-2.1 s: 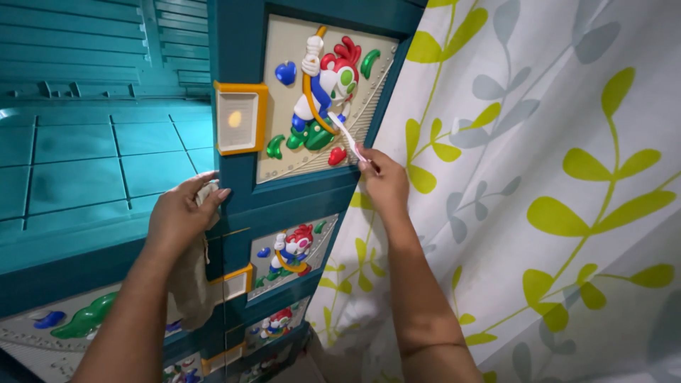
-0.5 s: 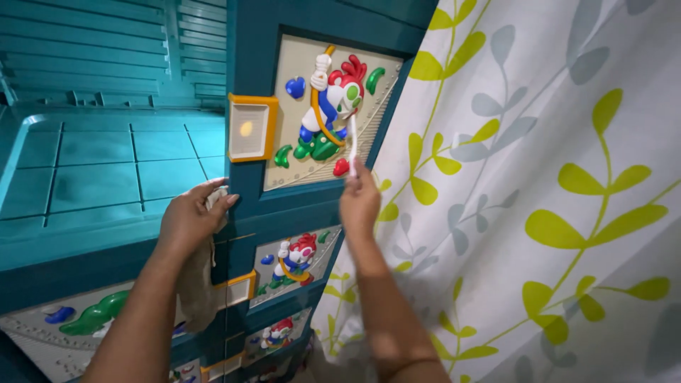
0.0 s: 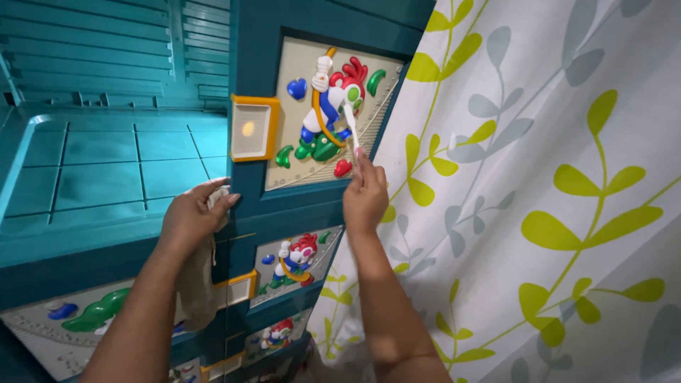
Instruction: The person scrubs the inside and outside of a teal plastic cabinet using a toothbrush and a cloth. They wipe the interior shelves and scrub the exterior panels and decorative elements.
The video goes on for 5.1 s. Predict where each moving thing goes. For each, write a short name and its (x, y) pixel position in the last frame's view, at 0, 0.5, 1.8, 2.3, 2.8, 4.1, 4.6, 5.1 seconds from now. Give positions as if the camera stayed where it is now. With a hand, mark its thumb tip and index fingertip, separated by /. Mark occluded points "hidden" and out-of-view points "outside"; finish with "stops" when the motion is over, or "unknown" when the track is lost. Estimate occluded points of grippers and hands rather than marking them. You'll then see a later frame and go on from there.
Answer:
white and pink toothbrush: (354, 136) (355, 153) (335, 163) (337, 176) (316, 185) (324, 182) (351, 183) (369, 150)
right hand: (360, 175)/(362, 153) (364, 182)/(366, 164) (357, 200)/(349, 176) (341, 202)/(344, 186) (330, 222)/(324, 197) (337, 213)/(334, 195) (361, 204)/(360, 191) (389, 169)/(385, 158)

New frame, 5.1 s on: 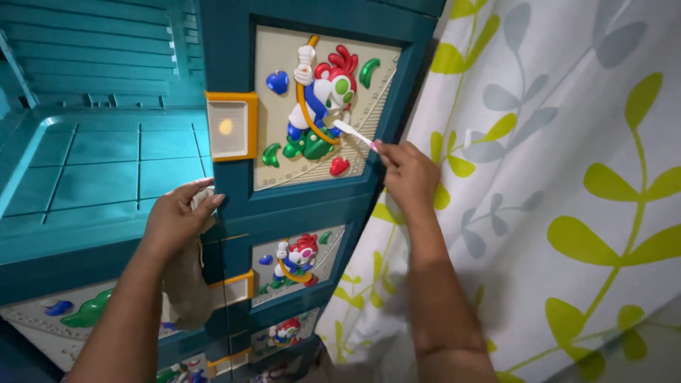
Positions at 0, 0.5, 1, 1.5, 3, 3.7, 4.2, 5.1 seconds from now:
white and pink toothbrush: (360, 137) (354, 138) (362, 130) (365, 134) (372, 92) (359, 88) (345, 88) (334, 112)
beige cloth: (188, 274) (192, 275) (187, 276) (190, 278) (190, 282) (187, 286) (188, 289) (184, 292)
right hand: (383, 158)/(378, 146) (377, 152)/(371, 139) (400, 146)/(382, 134) (391, 154)/(384, 141) (376, 126)/(376, 112) (372, 133)/(371, 113) (353, 123)/(351, 104) (341, 153)/(341, 132)

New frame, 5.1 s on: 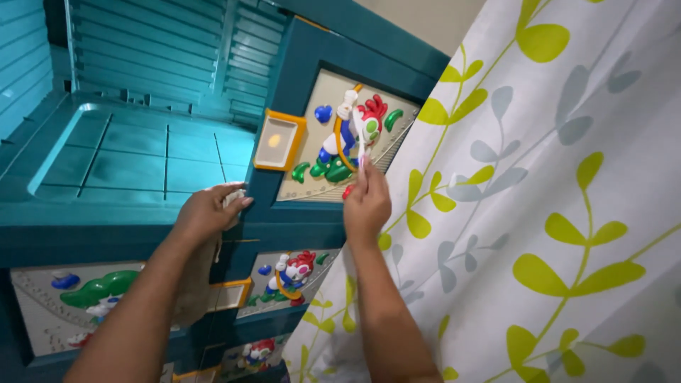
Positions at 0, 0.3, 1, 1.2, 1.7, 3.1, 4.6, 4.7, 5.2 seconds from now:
white and pink toothbrush: (362, 144) (332, 165) (337, 174) (318, 206) (331, 210) (340, 218) (306, 222) (338, 217) (360, 205)
right hand: (362, 177)/(364, 161) (338, 196)/(339, 178) (343, 209)/(343, 192) (328, 230)/(325, 214) (339, 235)/(337, 221) (339, 242)/(340, 232) (330, 240)/(322, 229) (351, 233)/(347, 225) (356, 227)/(359, 219)

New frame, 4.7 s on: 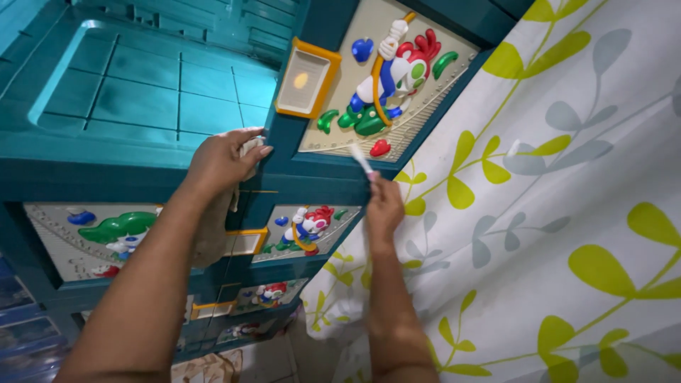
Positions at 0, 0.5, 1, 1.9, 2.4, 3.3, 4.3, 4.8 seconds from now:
white and pink toothbrush: (365, 165) (391, 153) (390, 152) (413, 136) (414, 125) (407, 144) (397, 165) (366, 181)
beige cloth: (212, 223) (218, 219) (214, 224) (214, 226) (216, 226) (207, 227) (199, 222) (196, 228)
right hand: (377, 184)/(373, 175) (383, 178)/(387, 169) (380, 175)/(385, 163) (402, 159)/(407, 148) (409, 149)/(414, 138) (397, 167)/(406, 155) (383, 184)/(391, 176) (351, 197)/(355, 190)

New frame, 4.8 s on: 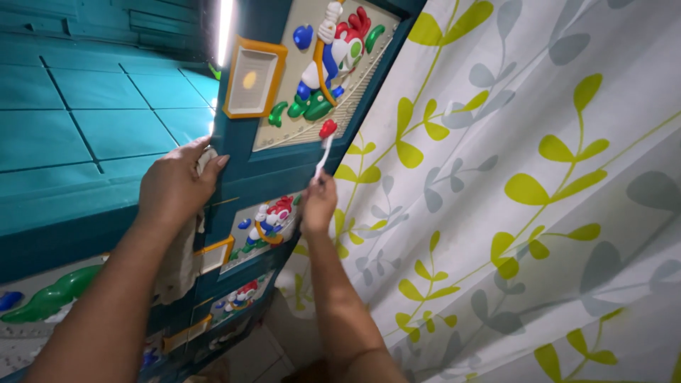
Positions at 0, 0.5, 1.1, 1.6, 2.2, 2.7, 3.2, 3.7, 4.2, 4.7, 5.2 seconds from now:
white and pink toothbrush: (323, 160) (327, 160) (348, 156) (349, 163) (348, 155) (382, 82) (369, 25) (280, 119) (270, 174) (273, 177) (288, 195)
beige cloth: (178, 255) (179, 251) (171, 253) (168, 253) (165, 254) (168, 257) (162, 264) (163, 260) (170, 255) stops
right hand: (314, 178)/(315, 171) (322, 179)/(322, 171) (347, 177)/(350, 167) (351, 191)/(354, 174) (353, 182)/(354, 169) (375, 114)/(381, 102) (349, 44)/(350, 40) (282, 141)/(286, 125) (274, 208)/(275, 191) (272, 208)/(274, 193) (286, 222)/(288, 211)

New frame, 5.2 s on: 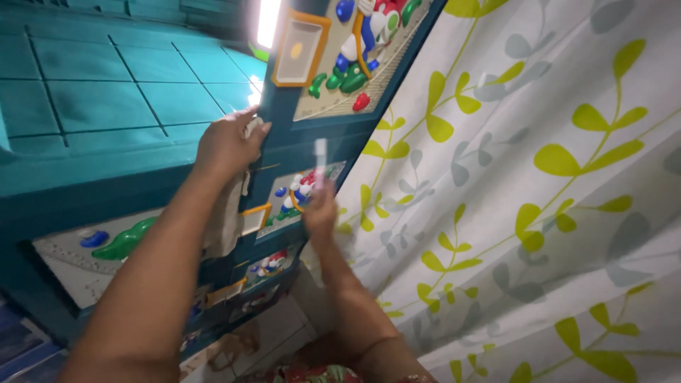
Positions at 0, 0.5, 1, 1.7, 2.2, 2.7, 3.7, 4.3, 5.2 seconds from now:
white and pink toothbrush: (320, 165) (297, 163) (250, 185) (107, 246) outside outside outside outside outside
beige cloth: (227, 213) (218, 213) (207, 294) outside outside outside outside outside outside
left hand: (268, 129)/(257, 109) (261, 124)/(251, 103) (179, 229)/(159, 201) outside outside outside unknown
right hand: (319, 190)/(320, 181) (295, 191)/(302, 176) (268, 207)/(266, 196) (143, 267)/(135, 248) outside outside outside outside outside

